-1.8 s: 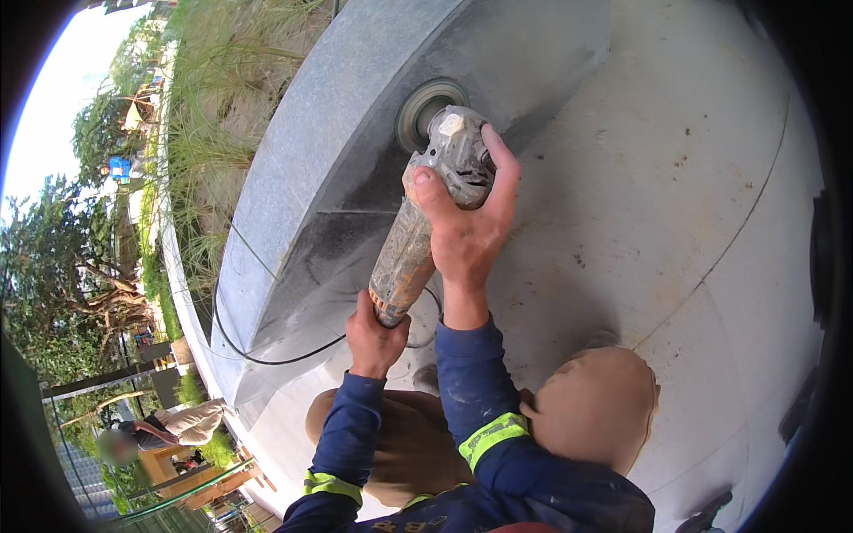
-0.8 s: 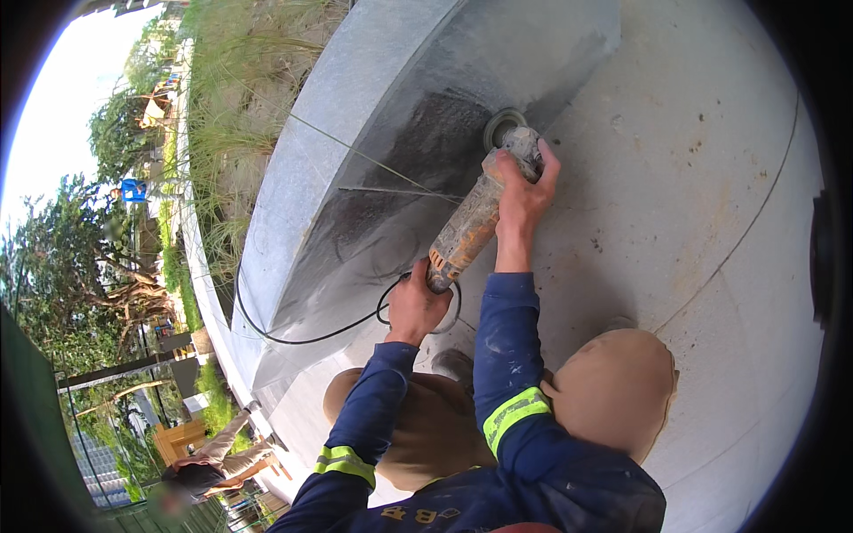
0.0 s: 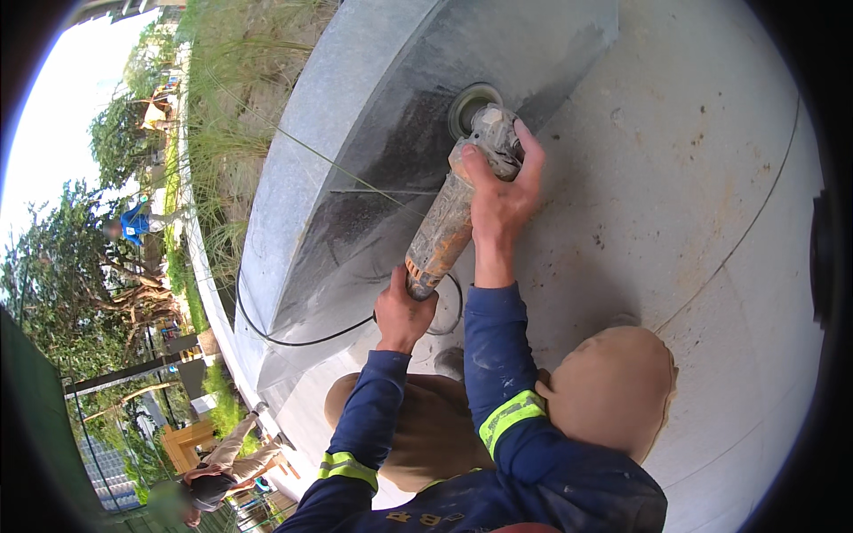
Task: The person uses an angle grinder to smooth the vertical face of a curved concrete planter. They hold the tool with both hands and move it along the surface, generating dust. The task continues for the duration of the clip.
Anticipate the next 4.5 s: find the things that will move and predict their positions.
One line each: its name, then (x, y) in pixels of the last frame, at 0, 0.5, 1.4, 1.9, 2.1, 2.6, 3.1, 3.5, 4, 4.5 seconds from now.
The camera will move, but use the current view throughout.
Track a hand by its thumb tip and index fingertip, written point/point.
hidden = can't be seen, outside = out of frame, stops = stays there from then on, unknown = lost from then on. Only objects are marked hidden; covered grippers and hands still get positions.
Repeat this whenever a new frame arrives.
dusty orange angle grinder: (456, 203) (470, 203) (445, 208) (432, 209) (433, 209) (437, 210) (426, 209) (433, 208) (444, 203) (434, 200)
right hand: (469, 149)/(515, 127) (487, 150)/(523, 131) (456, 157)/(499, 132) (431, 162)/(485, 129) (434, 161)/(486, 130) (439, 159)/(489, 128) (428, 161)/(480, 127) (437, 154)/(493, 127) (448, 147)/(502, 122) (441, 147)/(496, 118)

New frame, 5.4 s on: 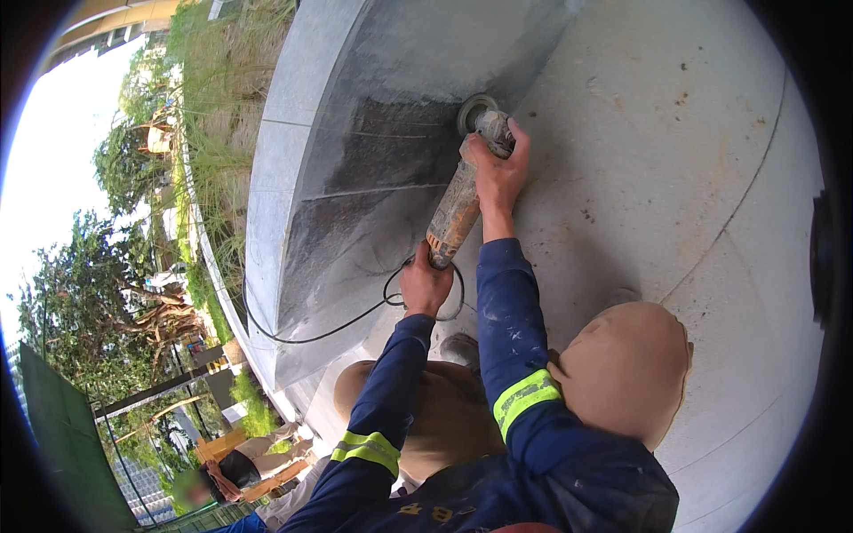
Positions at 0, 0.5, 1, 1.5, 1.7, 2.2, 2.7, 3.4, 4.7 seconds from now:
dusty orange angle grinder: (464, 188) (468, 195) (440, 189) (442, 187) (454, 191) (438, 192) (457, 193) (466, 193) (470, 188)
right hand: (471, 135)/(506, 123) (472, 141)/(510, 126) (431, 137)/(477, 107) (435, 135)/(482, 105) (449, 137)/(492, 113) (435, 142)/(480, 114) (466, 140)/(502, 126) (475, 141)/(509, 129) (475, 133)/(511, 119)

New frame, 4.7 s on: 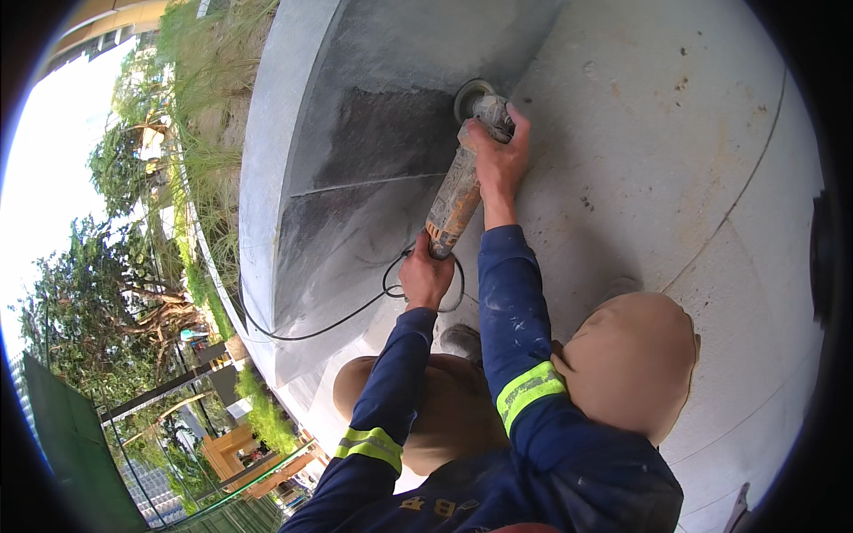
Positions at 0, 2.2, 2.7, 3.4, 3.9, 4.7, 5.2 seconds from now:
dusty orange angle grinder: (464, 177) (424, 185) (432, 184) (425, 185) (432, 184) (447, 182) (444, 188)
left hand: (443, 254)/(426, 237) (427, 266)/(408, 249) (424, 264)/(406, 246) (419, 262)/(402, 244) (423, 260)/(405, 239) (437, 257)/(421, 241) (434, 260)/(418, 246)
right hand: (467, 121)/(504, 106) (414, 137)/(461, 103) (428, 136)/(473, 108) (421, 144)/(468, 115) (427, 141)/(471, 114) (446, 140)/(486, 116) (445, 145)/(485, 122)

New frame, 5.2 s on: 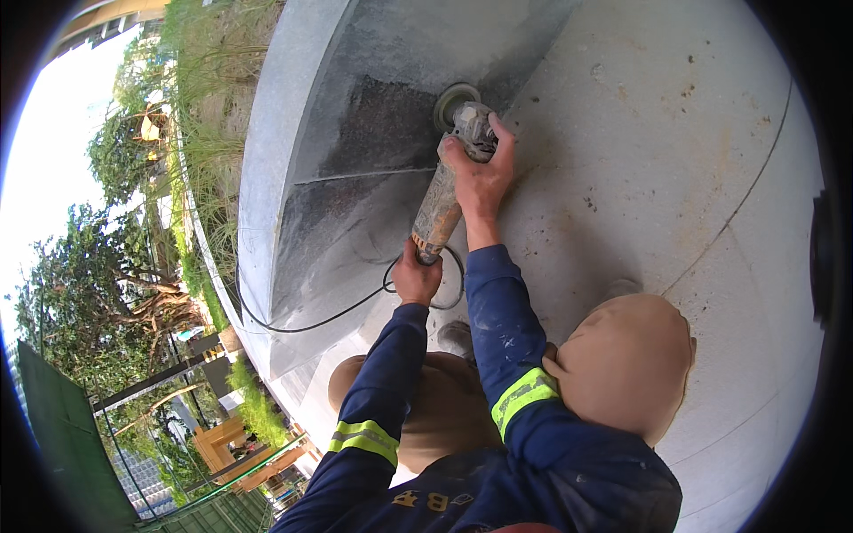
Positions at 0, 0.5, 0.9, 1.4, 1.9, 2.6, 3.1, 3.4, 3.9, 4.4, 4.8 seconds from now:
dusty orange angle grinder: (446, 183) (448, 178) (449, 177) (430, 174) (457, 181) (424, 181) (404, 172) (437, 176) (447, 179) (432, 171) (452, 170)
left hand: (434, 256)/(418, 240) (437, 249)/(418, 232) (437, 249)/(419, 234) (425, 252)/(408, 237) (437, 255)/(421, 237) (424, 257)/(406, 240) (417, 252)/(397, 237) (427, 254)/(411, 235) (435, 255)/(418, 236) (436, 247)/(417, 232) (440, 248)/(423, 233)
right hand: (450, 139)/(491, 118) (450, 134)/(491, 112) (451, 132)/(492, 109) (425, 133)/(473, 102) (462, 131)/(499, 114) (415, 136)/(465, 102) (379, 134)/(434, 86) (435, 129)/(479, 102) (450, 130)/(491, 110) (425, 132)/(471, 98) (451, 120)/(499, 98)

